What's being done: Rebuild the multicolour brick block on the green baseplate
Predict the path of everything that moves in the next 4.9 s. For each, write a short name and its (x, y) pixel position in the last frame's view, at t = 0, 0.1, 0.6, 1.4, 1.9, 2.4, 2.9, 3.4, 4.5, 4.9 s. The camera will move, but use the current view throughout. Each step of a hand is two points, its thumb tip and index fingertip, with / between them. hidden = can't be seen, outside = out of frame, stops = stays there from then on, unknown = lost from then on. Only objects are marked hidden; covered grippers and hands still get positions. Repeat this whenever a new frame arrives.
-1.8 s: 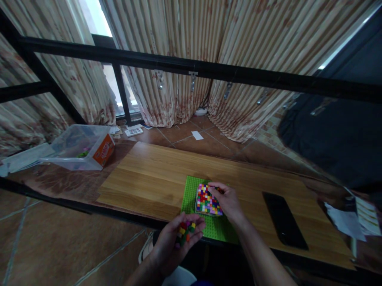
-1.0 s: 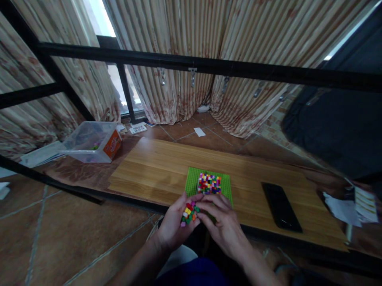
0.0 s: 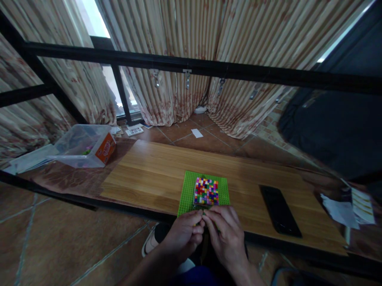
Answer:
handful of small multicolour bricks: (190, 224) (190, 224) (189, 222) (188, 222) (188, 218) (189, 224) (189, 229) (190, 246) (190, 227) (189, 231)
small yellow brick: hidden hidden (195, 213) (195, 214) (194, 209) (202, 209) (219, 189) (211, 186) hidden hidden
left hand: (205, 212)/(203, 218) (203, 209)/(204, 214) (196, 211)/(196, 215) (196, 212)/(197, 216) (194, 206)/(197, 211) (202, 207)/(203, 215) (194, 214)/(201, 220) (197, 233)/(201, 237) (195, 218)/(201, 218) (198, 216)/(200, 228)
right hand: (208, 218)/(202, 214) (210, 212)/(205, 207) (212, 184)/(209, 183) (207, 183)/(207, 180) (214, 196)/(211, 192) (205, 213)/(200, 208) (221, 190)/(218, 189) (212, 183)/(211, 182) (217, 192)/(217, 187) (207, 220)/(202, 214)

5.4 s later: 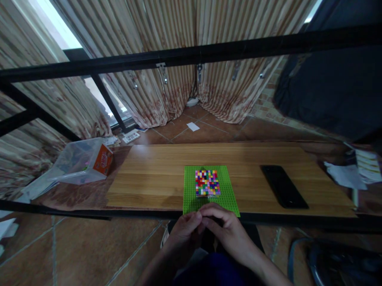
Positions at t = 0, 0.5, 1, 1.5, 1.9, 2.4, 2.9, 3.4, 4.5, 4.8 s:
handful of small multicolour bricks: (194, 227) (194, 231) (193, 226) (191, 221) (190, 217) (194, 222) hidden hidden (190, 229) (194, 225)
small pink brick: (208, 193) (213, 176) hidden hidden hidden hidden hidden hidden hidden hidden
small orange brick: hidden hidden hidden hidden (194, 207) (206, 190) (215, 176) (214, 174) hidden hidden
left hand: (200, 211)/(198, 231) (199, 218)/(205, 224) (202, 226)/(206, 226) (205, 215)/(205, 223) (193, 199)/(199, 209) (200, 202)/(200, 216) (200, 208)/(204, 214) (199, 212)/(201, 217) (195, 212)/(201, 215) (198, 213)/(204, 214)
right hand: (203, 220)/(196, 220) (216, 177)/(214, 175) (212, 173)/(212, 170) (211, 173)/(210, 170) (207, 200)/(204, 196) (202, 211)/(197, 212) (218, 177)/(214, 175) (215, 175)/(213, 173) (213, 171)/(211, 171) (212, 171)/(210, 171)

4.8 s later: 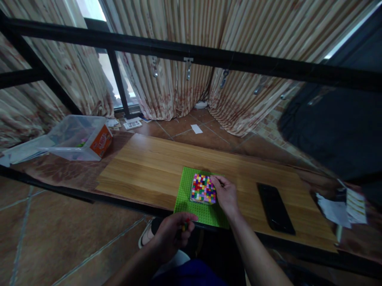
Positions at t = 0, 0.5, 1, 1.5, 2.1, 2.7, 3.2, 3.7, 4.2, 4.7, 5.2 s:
handful of small multicolour bricks: (183, 228) (183, 226) (187, 229) (188, 233) (187, 251) (187, 261) (187, 261) (188, 259) (190, 233) (190, 233) hidden
small red brick: hidden (192, 214) (194, 213) (200, 217) (216, 181) (213, 182) hidden hidden hidden hidden hidden
small yellow brick: hidden hidden hidden hidden hidden (193, 255) (192, 254) (193, 252) (195, 223) (197, 223) (199, 222)
left hand: (191, 216)/(195, 218) (192, 209)/(196, 215) (196, 209)/(197, 225) (198, 214)/(200, 230) (195, 239)/(196, 238) (195, 246)/(198, 253) (195, 246)/(198, 253) (196, 243)/(200, 253) (190, 214)/(202, 216) (192, 215)/(200, 214) (199, 220)/(197, 230)
right hand: (212, 177)/(209, 177) (218, 192)/(213, 189) (197, 217)/(190, 210) (205, 215)/(202, 214) (218, 182)/(215, 180) (214, 182)/(215, 182) (219, 179)/(217, 178) (214, 178)/(213, 178) (216, 196)/(211, 192) (199, 225)/(190, 222) (201, 225)/(196, 222)

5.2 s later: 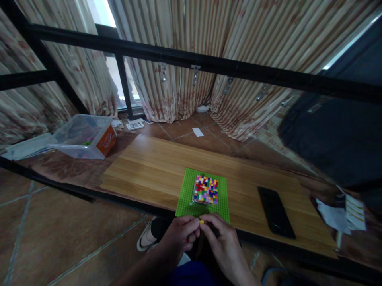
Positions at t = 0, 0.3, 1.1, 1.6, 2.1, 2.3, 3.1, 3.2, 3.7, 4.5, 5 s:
handful of small multicolour bricks: hidden hidden (186, 230) (186, 230) (186, 231) (187, 231) (190, 231) (190, 228) (188, 271) (190, 270) (188, 250)
small yellow brick: (202, 222) (202, 216) (206, 182) hidden hidden hidden hidden hidden hidden hidden hidden
small red brick: hidden hidden (193, 220) (194, 220) (194, 220) (195, 221) (202, 214) (209, 202) (210, 182) hidden hidden
left hand: (201, 220)/(199, 230) (201, 215)/(199, 222) (194, 216)/(196, 224) (193, 216)/(196, 223) (195, 216)/(197, 223) (195, 217)/(198, 223) (201, 212)/(203, 219) (199, 210)/(204, 218) (197, 260)/(201, 256) (200, 253)/(203, 260) (193, 225)/(203, 237)
right hand: (204, 225)/(198, 222) (205, 221)/(200, 218) (207, 182)/(206, 184) (209, 187)/(205, 183) (211, 192)/(205, 182) (210, 191)/(204, 182) (208, 215)/(203, 212) (213, 204)/(208, 202) (213, 185)/(209, 183) (213, 189)/(209, 184) (212, 189)/(207, 184)

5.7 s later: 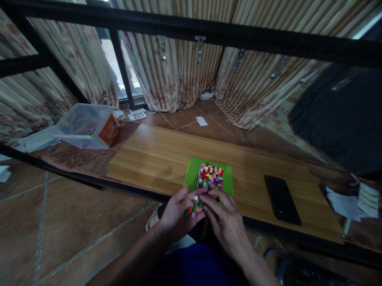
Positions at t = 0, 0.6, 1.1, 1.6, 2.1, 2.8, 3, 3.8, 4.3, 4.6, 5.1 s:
handful of small multicolour bricks: (194, 207) (195, 209) (196, 232) (193, 227) (192, 226) (193, 227) (193, 225) (199, 219) (197, 231) (193, 233) (192, 229)
small green brick: (201, 203) (212, 194) (220, 172) (215, 171) hidden hidden hidden hidden hidden hidden hidden
small white brick: (196, 198) (198, 201) (201, 224) (198, 219) (196, 218) (198, 218) (198, 216) (215, 192) (225, 177) (219, 172) (216, 171)
left hand: (189, 185)/(209, 188) (194, 191)/(209, 195) (203, 213)/(213, 222) (200, 209)/(209, 217) (198, 209)/(207, 217) (199, 208)/(209, 218) (198, 202)/(210, 212) (197, 192)/(218, 203) (205, 211)/(214, 220) (202, 214)/(211, 223) (201, 213)/(207, 220)
right hand: (207, 207)/(200, 197) (216, 199)/(213, 194) (224, 176)/(219, 173) (217, 172)/(214, 172) (222, 172)/(220, 171) (216, 167)/(213, 166) (216, 166)/(214, 165) (207, 211)/(200, 209) (227, 178)/(223, 178) (221, 174)/(215, 174) (220, 173)/(214, 170)

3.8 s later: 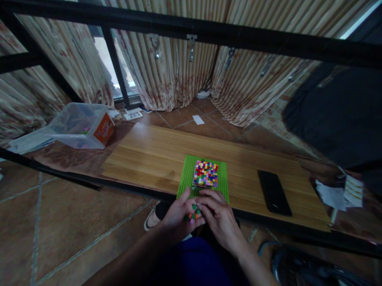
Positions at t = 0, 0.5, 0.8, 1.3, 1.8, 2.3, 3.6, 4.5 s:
handful of small multicolour bricks: (195, 213) (193, 226) (190, 228) (188, 224) (188, 223) (188, 222) (192, 214) (191, 210)
small white brick: (210, 187) (220, 173) (214, 169) (211, 168) hidden hidden hidden hidden
small teal brick: hidden hidden hidden hidden hidden hidden (194, 204) (218, 179)
left hand: (192, 187)/(213, 197) (200, 206)/(210, 215) (198, 209)/(206, 217) (197, 209)/(203, 215) (198, 208)/(203, 213) (198, 206)/(204, 212) (186, 186)/(208, 188) (188, 185)/(207, 191)
right hand: (202, 205)/(195, 204) (221, 174)/(218, 174) (216, 170)/(211, 170) (215, 169)/(209, 166) (218, 166)/(218, 163) (213, 165)/(212, 164) (199, 208)/(196, 204) (221, 183)/(216, 179)

